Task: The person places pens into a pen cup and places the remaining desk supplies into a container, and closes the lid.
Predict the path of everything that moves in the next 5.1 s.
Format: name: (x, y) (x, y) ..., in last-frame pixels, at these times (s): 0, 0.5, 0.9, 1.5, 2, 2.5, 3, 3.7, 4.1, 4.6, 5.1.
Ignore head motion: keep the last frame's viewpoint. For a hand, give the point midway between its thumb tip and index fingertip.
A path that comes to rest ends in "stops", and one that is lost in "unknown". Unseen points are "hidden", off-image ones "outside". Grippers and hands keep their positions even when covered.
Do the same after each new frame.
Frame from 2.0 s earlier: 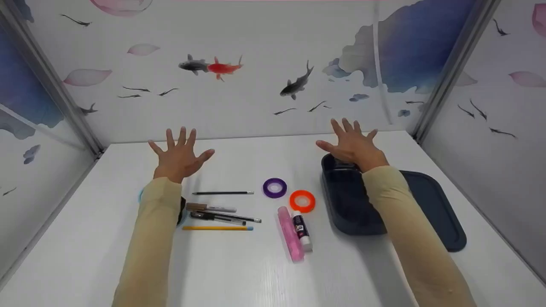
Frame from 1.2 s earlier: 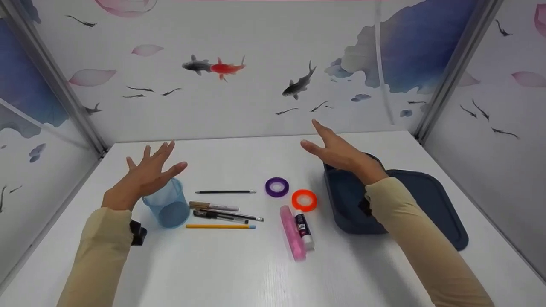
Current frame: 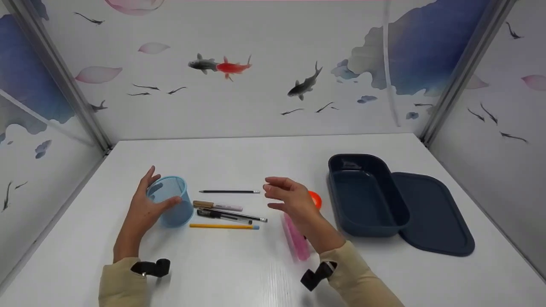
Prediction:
yellow pencil with blue eraser: (224, 226) (224, 226) (224, 226) (224, 226) (223, 227) (224, 226) (224, 227) (229, 214) (229, 214) (220, 181) (200, 167)
right hand: (270, 185) (257, 205) (257, 214) (256, 219) (257, 221) (257, 224) (257, 225) (258, 203) (258, 191) (251, 159) (231, 142)

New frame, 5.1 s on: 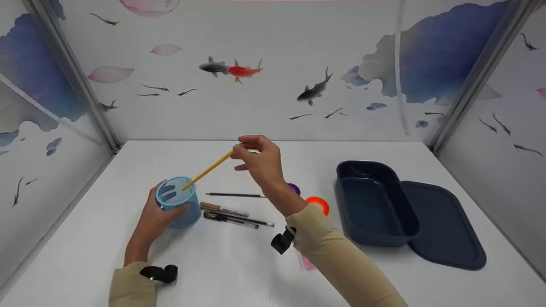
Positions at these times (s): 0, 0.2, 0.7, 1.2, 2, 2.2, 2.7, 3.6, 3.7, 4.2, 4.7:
yellow pencil with blue eraser: (209, 170) (204, 174) (194, 184) (191, 190) stops
right hand: (241, 146) (232, 148) (218, 159) (212, 169) (229, 187) (239, 194) (253, 200) (264, 215) (263, 217) (264, 224) (265, 225)

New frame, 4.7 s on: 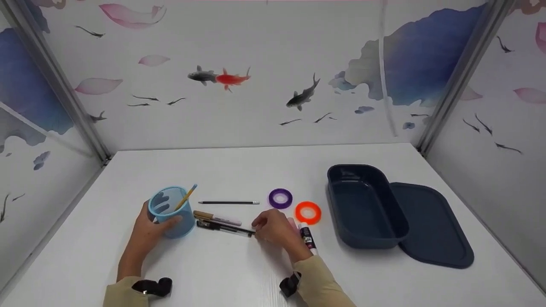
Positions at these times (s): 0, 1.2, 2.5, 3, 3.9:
black pencil with white eraser: (230, 226) (227, 202) (220, 214) (199, 186) (185, 199)
right hand: (258, 231) (267, 181) (248, 177) (225, 157) (205, 175)

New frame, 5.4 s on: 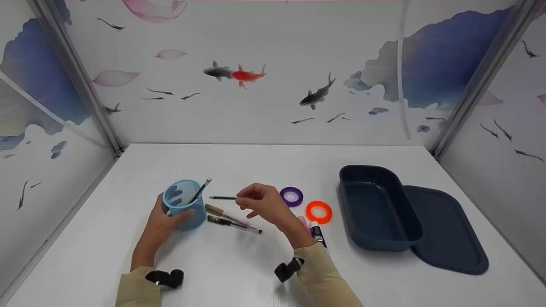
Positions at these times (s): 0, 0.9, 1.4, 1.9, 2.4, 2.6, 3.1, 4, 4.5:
clear pen with black cap: (234, 225) (234, 225) (234, 225) (233, 226) (234, 217) (233, 217) (243, 206) (226, 155) (220, 153)
right hand: (242, 200) (254, 223) (256, 228) (257, 226) (256, 212) (253, 201) (258, 182) (238, 132) (237, 131)

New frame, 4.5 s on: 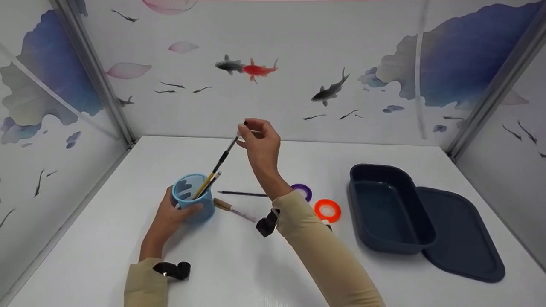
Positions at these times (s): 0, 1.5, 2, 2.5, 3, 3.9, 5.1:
white pen with gold cap: (235, 211) (235, 211) (235, 211) (235, 211) (235, 211) (235, 212) (253, 189)
right hand: (247, 125) (231, 161) (243, 169) (253, 184) (250, 200) (253, 217) (273, 169)

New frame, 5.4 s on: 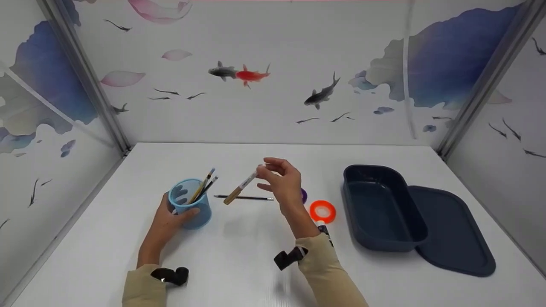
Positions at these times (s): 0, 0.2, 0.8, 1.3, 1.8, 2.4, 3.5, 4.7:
white pen with gold cap: (242, 186) (239, 184) (218, 179) (214, 183) (212, 185) (206, 190) (201, 195) (201, 195)
right hand: (266, 165) (261, 161) (245, 156) (238, 161) (236, 168) (231, 172) (243, 173) (272, 183)

